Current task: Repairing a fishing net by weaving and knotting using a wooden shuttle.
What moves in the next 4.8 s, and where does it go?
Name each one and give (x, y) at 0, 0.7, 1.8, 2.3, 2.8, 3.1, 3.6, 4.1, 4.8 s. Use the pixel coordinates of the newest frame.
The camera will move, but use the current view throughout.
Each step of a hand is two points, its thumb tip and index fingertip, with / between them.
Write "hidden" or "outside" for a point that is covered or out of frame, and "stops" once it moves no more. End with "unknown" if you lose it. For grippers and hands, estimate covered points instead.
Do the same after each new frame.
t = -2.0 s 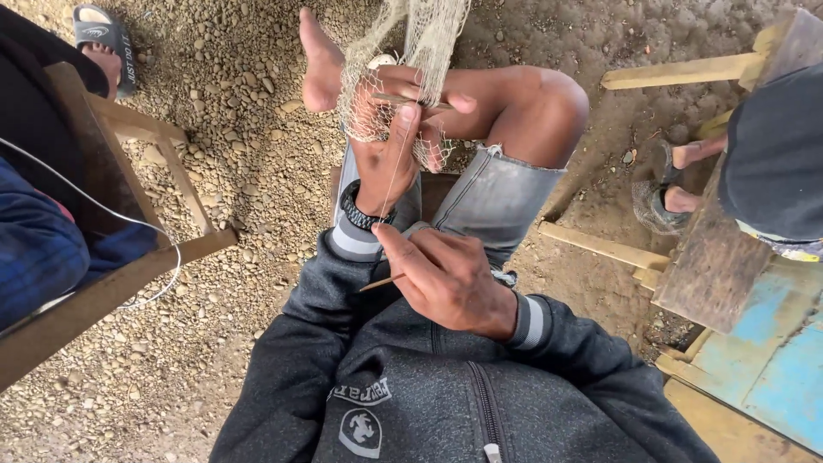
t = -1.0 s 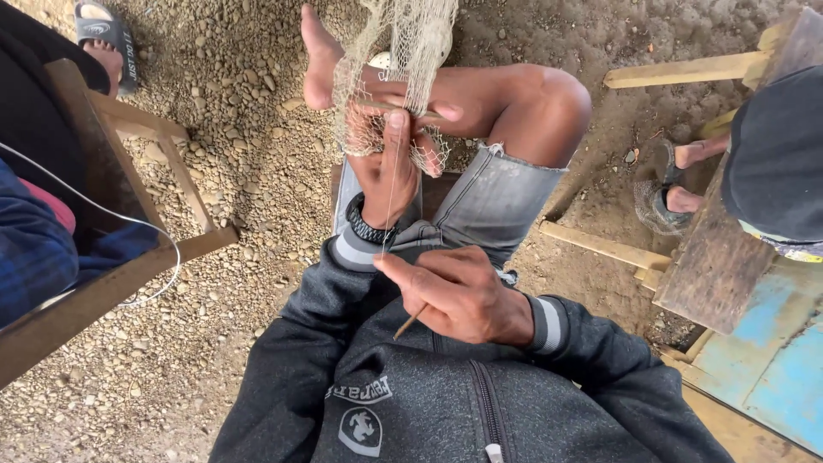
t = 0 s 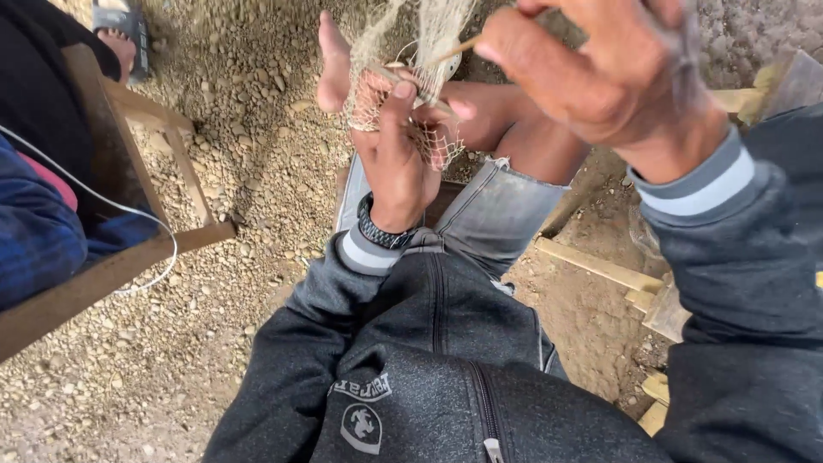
pale mesh fishing net: (405, 71) (406, 66) (404, 71) (404, 67) (405, 63) (392, 47) (387, 54) (401, 51) (406, 44)
wooden netting shuttle: (418, 210) (476, 58) (427, 284) (391, 296) (431, 195) (459, 124) (465, 150) (452, 223) (469, 180)
flat mesh gauge stick: (411, 87) (412, 94) (402, 111) (404, 100) (407, 89) (405, 59) (406, 74) (419, 91) (414, 81)
left hand: (404, 89)/(393, 69) (409, 95)/(313, 46) (407, 119)/(412, 101) unknown

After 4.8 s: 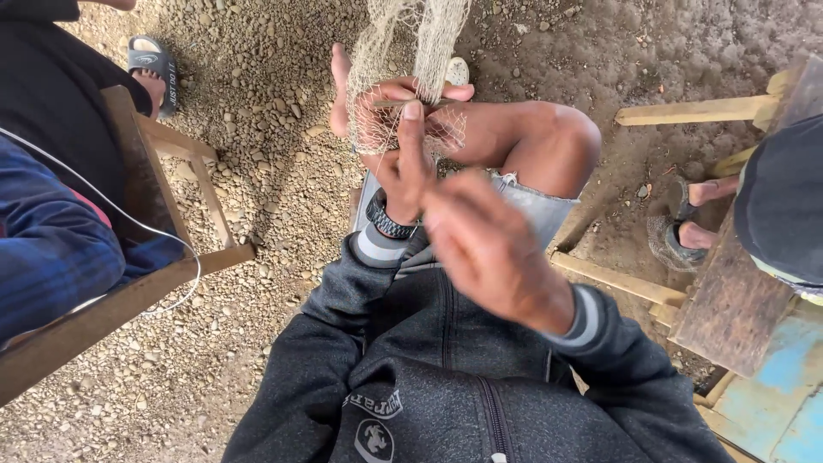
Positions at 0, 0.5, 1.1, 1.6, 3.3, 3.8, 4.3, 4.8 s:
pale mesh fishing net: (403, 71) (401, 72) (414, 53) (396, 54) (357, 54) (358, 35) (407, 38) (388, 48)
wooden netting shuttle: (463, 196) (475, 159) (189, 451) (236, 410) (401, 52) (426, 71) (448, 56) (475, 37)
flat mesh gauge stick: (411, 104) (413, 93) (422, 78) (410, 79) (385, 58) (390, 49) (398, 59) (407, 69)
left hand: (414, 108)/(379, 83) (410, 98)/(329, 64) (420, 102)/(411, 82) (405, 97)/(416, 83) (395, 60)/(398, 39) (400, 69)/(383, 51) (432, 84)/(419, 54) (419, 76)/(420, 60)
right hand: (429, 222)/(410, 191) (478, 188)/(456, 185) (227, 397)/(220, 400) (265, 377)/(280, 368) (416, 72)/(431, 90) outside/(432, 19) (455, 15)/(486, 47) (446, 61)/(477, 75)

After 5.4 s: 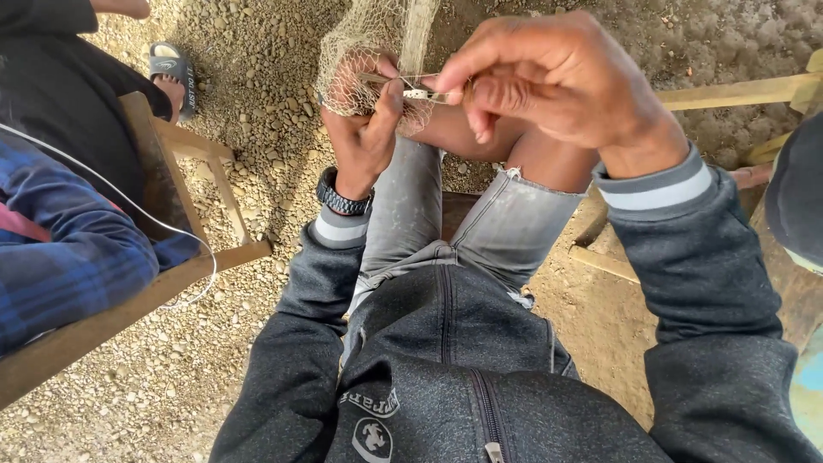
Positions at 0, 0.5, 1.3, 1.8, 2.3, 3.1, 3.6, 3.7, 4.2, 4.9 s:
pale mesh fishing net: (373, 58) (388, 74) (422, 128) (433, 62) (413, 57) (470, 59) (443, 65) (430, 72) (416, 80) (445, 91)
wooden netting shuttle: (469, 90) (543, 167) (429, 331) hidden hidden (533, 193) (533, 202) (532, 201) (496, 229) (492, 101)
flat mesh gauge stick: (386, 80) (388, 102) hidden hidden (426, 53) (495, 62) (466, 77) (449, 84) (432, 102) (466, 109)
left hand: (397, 90)/(406, 79) (401, 104)/(405, 95) (419, 189)/(461, 155) (472, 128)/(378, 71) (423, 56)/(429, 61) (485, 59)/(517, 90) (477, 101)/(461, 66) (444, 77)/(464, 87) (453, 125)/(417, 94) (484, 136)/(471, 108)
right hand: (468, 96)/(443, 87) (535, 194)/(516, 163) (443, 309)/(418, 285) (366, 168)/(411, 204) (588, 41)/(595, 61) (522, 189)/(515, 175) (513, 202)/(506, 185) (515, 199)/(507, 182) (489, 241)/(475, 196) (517, 100)/(521, 108)

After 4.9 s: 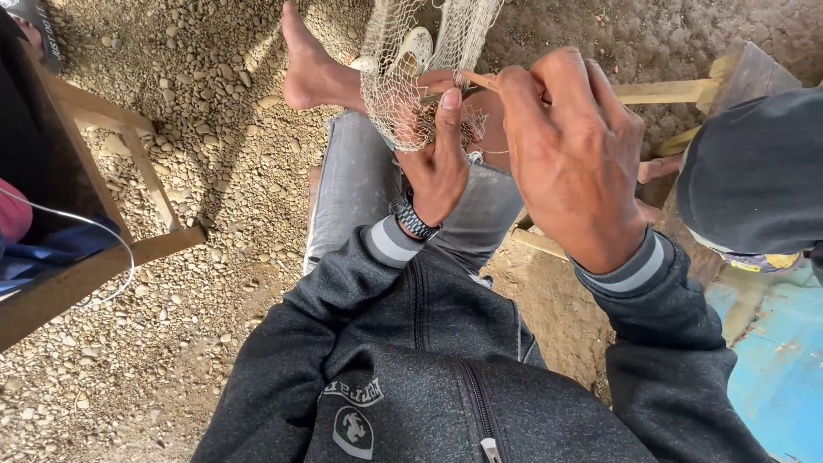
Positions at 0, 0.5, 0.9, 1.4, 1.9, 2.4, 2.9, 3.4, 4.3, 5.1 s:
pale mesh fishing net: (418, 67) (415, 54) (367, 42) (381, 49) (375, 43) (416, 62) (390, 64) (388, 53) (380, 45) (400, 75)
wooden netting shuttle: (486, 81) (433, 59) (444, 52) (455, 44) (478, 82) (370, 262) (330, 318) (447, 44) (397, 316) (423, 311)
flat mesh gauge stick: (440, 87) (414, 79) (387, 64) (374, 55) (367, 51) (418, 68) (412, 99) (398, 85) (410, 61) (397, 82)
left hand: (458, 118)/(445, 87) (436, 88)/(440, 56) (392, 64)/(296, 18) (379, 58)/(305, 10) (382, 100)/(380, 54) (415, 67)/(431, 68) (418, 91)/(421, 82) (393, 76)/(396, 50) (405, 65)/(292, 17) (324, 82)/(419, 63)
right hand: (512, 81)/(516, 90) (459, 69)/(446, 28) unknown

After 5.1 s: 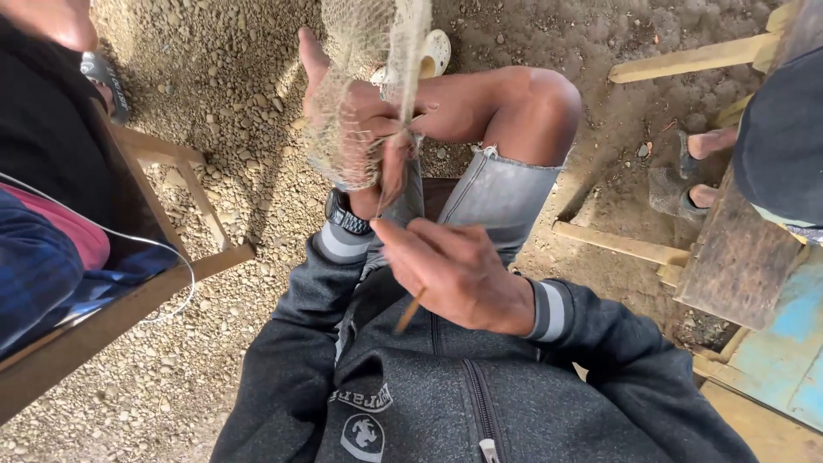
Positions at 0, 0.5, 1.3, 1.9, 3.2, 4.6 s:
pale mesh fishing net: (366, 90) (357, 84) (352, 87) (352, 87) hidden (350, 67)
wooden netting shuttle: (411, 310) (398, 73) (399, 64) (402, 55) hidden hidden
flat mesh gauge stick: (379, 95) (370, 110) (371, 108) (369, 110) hidden (381, 97)
left hand: (303, 105)/(375, 78) (364, 102)/(286, 47) (364, 104)/(365, 96) (365, 104)/(362, 97) unknown
right hand: (404, 257)/(380, 206) (448, 11)/(454, 51) (442, 10)/(425, 49) (416, 45)/(418, 23) (261, 387)/(259, 379) (249, 379)/(261, 376)

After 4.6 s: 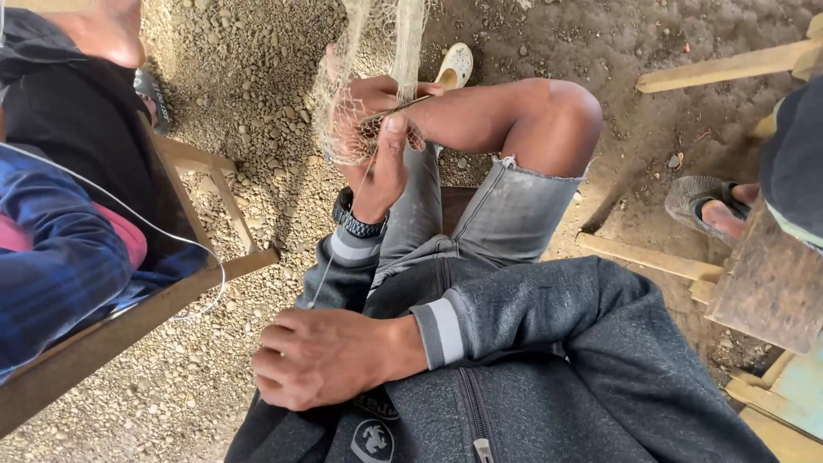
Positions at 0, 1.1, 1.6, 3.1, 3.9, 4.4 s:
pale mesh fishing net: (370, 80) (362, 67) (346, 67) (342, 58) (349, 64) (350, 87)
wooden netting shuttle: hidden (410, 124) (391, 95) (381, 38) (433, 72) (616, 118)
flat mesh gauge stick: (399, 108) (380, 82) (376, 67) (377, 76) (379, 81) (376, 100)
left hand: (400, 131)/(388, 109) (364, 127)/(379, 93) (387, 94)/(367, 69) (383, 96)/(392, 80) (378, 96)/(381, 80) (393, 121)/(382, 103)
right hand: (263, 371)/(274, 369) (405, 120)/(406, 126) (399, 80)/(393, 53) outside/(424, 12) (436, 69)/(398, 40) (536, 141)/(510, 147)

